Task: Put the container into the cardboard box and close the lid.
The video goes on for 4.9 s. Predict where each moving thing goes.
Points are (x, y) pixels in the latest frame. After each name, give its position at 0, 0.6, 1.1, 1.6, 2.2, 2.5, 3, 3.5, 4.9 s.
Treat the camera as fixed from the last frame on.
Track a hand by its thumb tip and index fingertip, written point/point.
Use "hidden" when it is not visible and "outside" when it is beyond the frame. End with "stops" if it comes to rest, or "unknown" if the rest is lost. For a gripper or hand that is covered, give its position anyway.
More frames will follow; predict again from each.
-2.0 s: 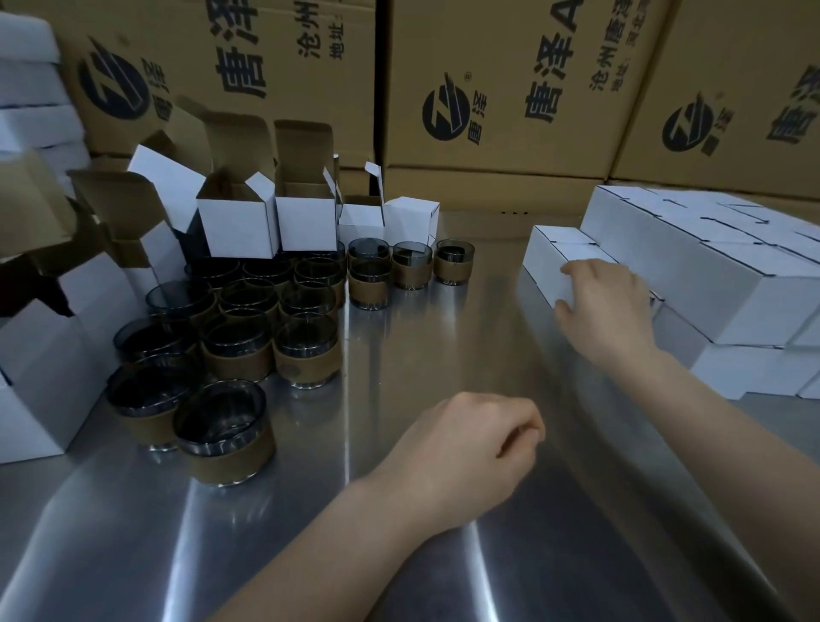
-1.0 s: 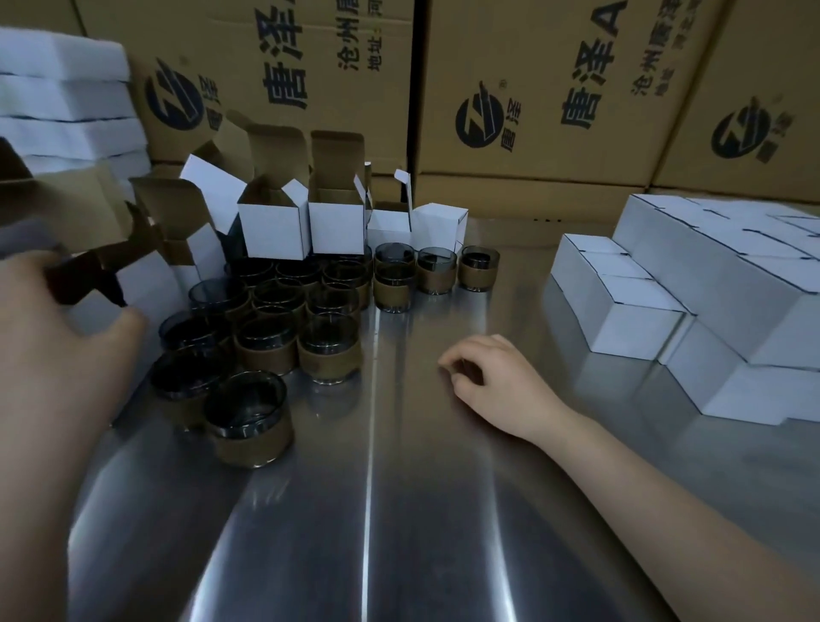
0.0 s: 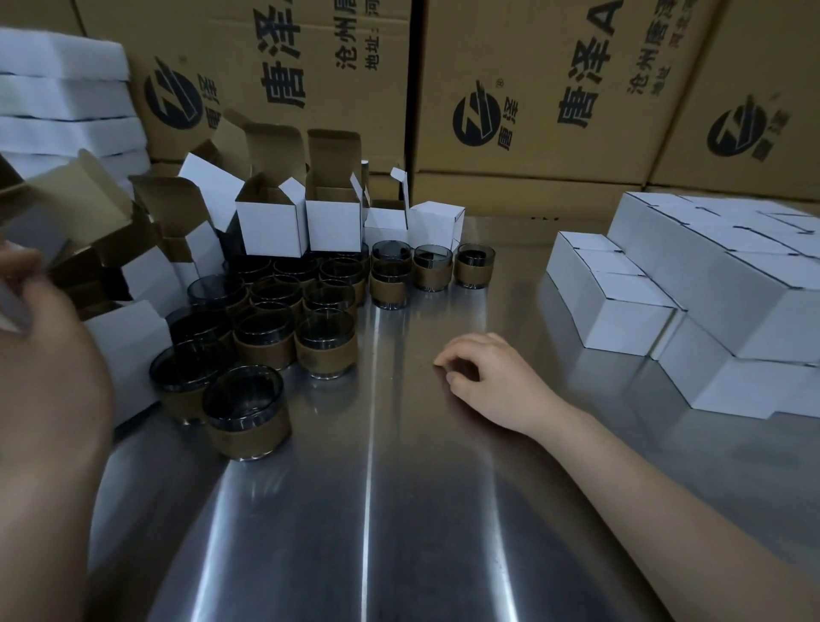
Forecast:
white cardboard box with tuck lid: hidden hidden hidden hidden (458, 381) (469, 379) (461, 363) (460, 354) hidden

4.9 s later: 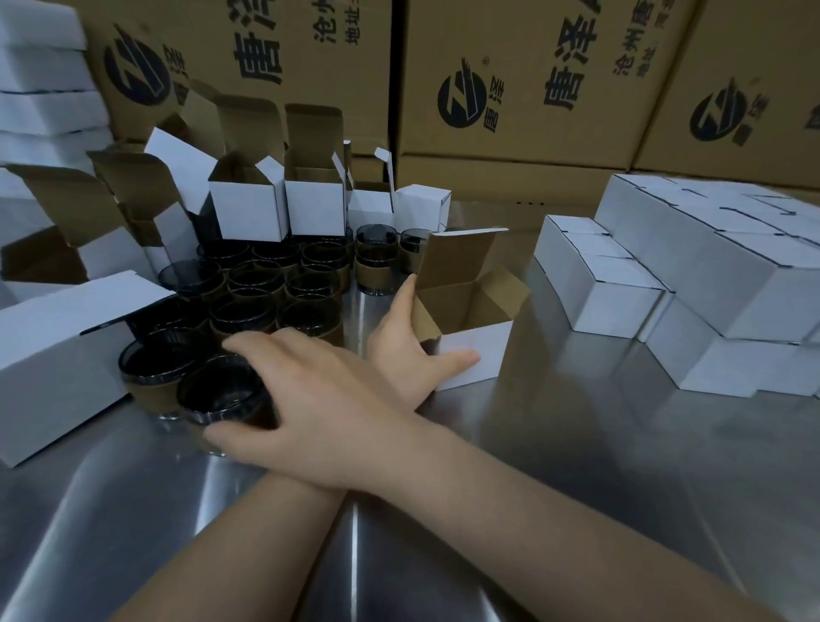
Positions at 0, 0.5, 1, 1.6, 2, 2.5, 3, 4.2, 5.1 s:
glass cup with brown sleeve: (225, 404) (230, 386) (395, 283) (472, 268) (482, 288) (481, 313) (473, 318) (471, 329) (471, 329)
right hand: (211, 421)/(232, 348) (187, 410)/(233, 324) (401, 301)/(417, 237) (487, 258)/(492, 222) (487, 290)/(501, 227) (491, 335)/(485, 267) (487, 335)/(443, 283) (488, 274)/(468, 257) (492, 306)/(484, 289)

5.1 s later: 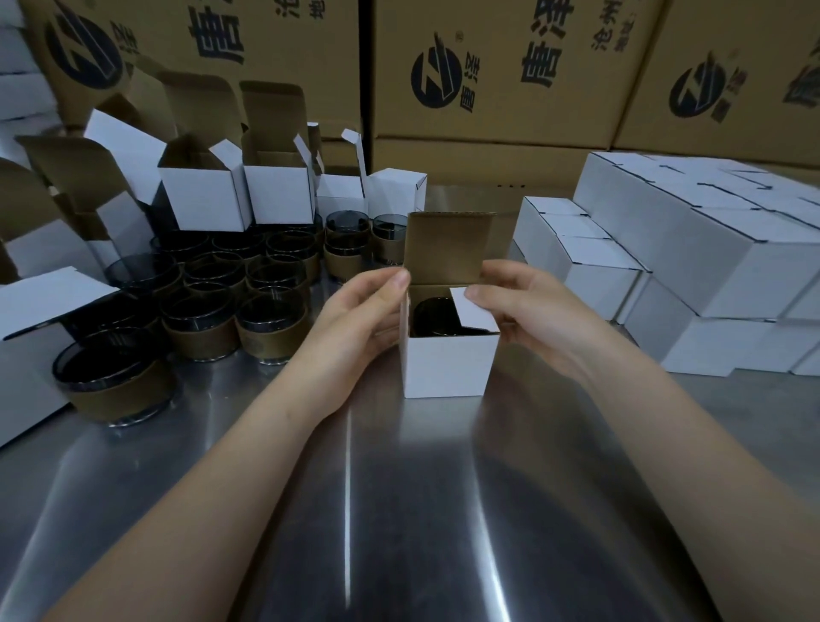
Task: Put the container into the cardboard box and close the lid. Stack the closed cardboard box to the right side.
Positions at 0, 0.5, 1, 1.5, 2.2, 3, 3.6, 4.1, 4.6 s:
white cardboard box with tuck lid: (448, 346) (439, 349) (437, 350) (436, 350) (436, 349) (436, 349) (435, 350) (430, 341) (514, 331)
left hand: (406, 278)/(414, 271) (426, 308)/(430, 270) (404, 297)/(436, 288) (444, 357)/(435, 298) (435, 316)/(433, 296) (423, 306)/(432, 303) (427, 328)/(434, 296) (433, 327)/(419, 275) (453, 342)/(442, 302)
right hand: (464, 292)/(455, 275) (460, 298)/(440, 281) (478, 306)/(435, 295) (449, 365)/(426, 290) (452, 329)/(430, 293) (454, 311)/(427, 289) (443, 329)/(428, 280) (397, 377)/(388, 315) (503, 327)/(490, 284)

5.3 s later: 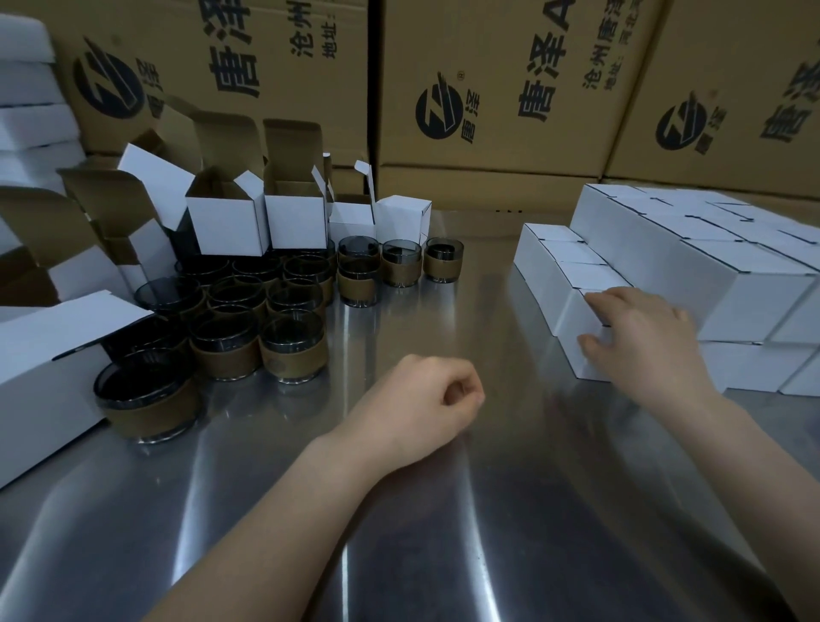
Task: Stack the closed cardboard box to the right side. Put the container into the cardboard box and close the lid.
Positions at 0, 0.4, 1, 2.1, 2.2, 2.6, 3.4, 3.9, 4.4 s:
white cardboard box with tuck lid: (609, 336) (625, 340) stops
white cardboard box with tuck lid: (46, 395) (46, 395) hidden hidden hidden (392, 315) (446, 369) (434, 363) (435, 352)
left hand: (478, 394)/(477, 407) (465, 360)/(461, 368) unknown
right hand: (591, 339)/(598, 325) (465, 336)/(448, 304) unknown

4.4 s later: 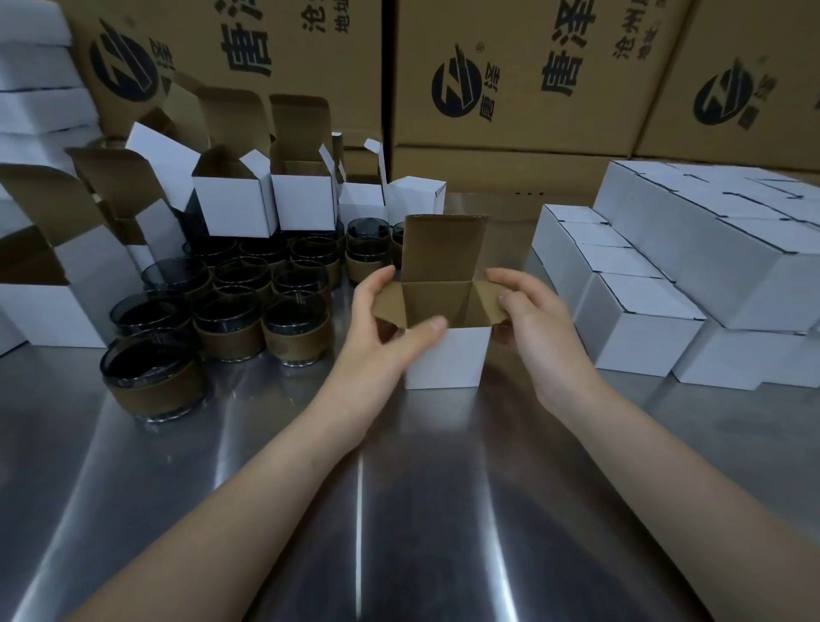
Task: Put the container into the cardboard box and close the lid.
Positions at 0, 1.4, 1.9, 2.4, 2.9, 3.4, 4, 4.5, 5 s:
white cardboard box with tuck lid: (445, 337) (450, 338) (452, 339) (451, 346) (453, 343) (463, 349) (474, 348) stops
glass cup with brown sleeve: (154, 376) hidden hidden (359, 280) (450, 268) (467, 292) (473, 322) stops
left hand: (438, 324)/(404, 267) (449, 343)/(406, 267) (447, 349)/(406, 271) (448, 338)/(427, 287) (457, 347)/(418, 274) (466, 353)/(430, 269) (479, 371)/(457, 265) (480, 373)/(461, 265) (483, 370)/(453, 262)

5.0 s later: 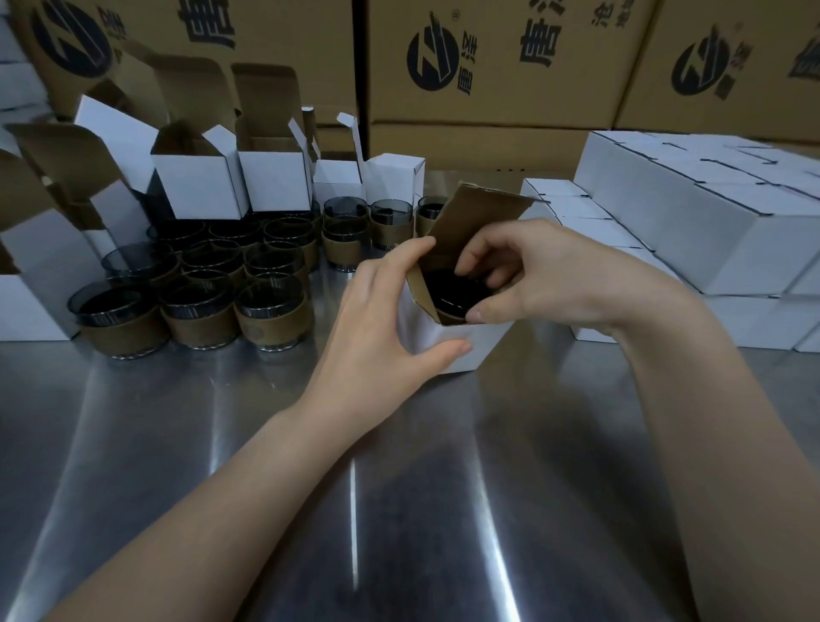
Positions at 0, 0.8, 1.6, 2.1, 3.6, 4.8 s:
white cardboard box with tuck lid: (455, 323) (440, 326) stops
left hand: (464, 345)/(430, 235) (440, 331)/(375, 221) (439, 319)/(420, 269) (409, 288)/(392, 257) (422, 296)/(423, 265) (424, 296)/(422, 268)
right hand: (461, 315)/(454, 274) (521, 237)/(495, 207) (451, 277)/(455, 247) (453, 284)/(445, 263) (456, 307)/(435, 269) (454, 313)/(440, 278)

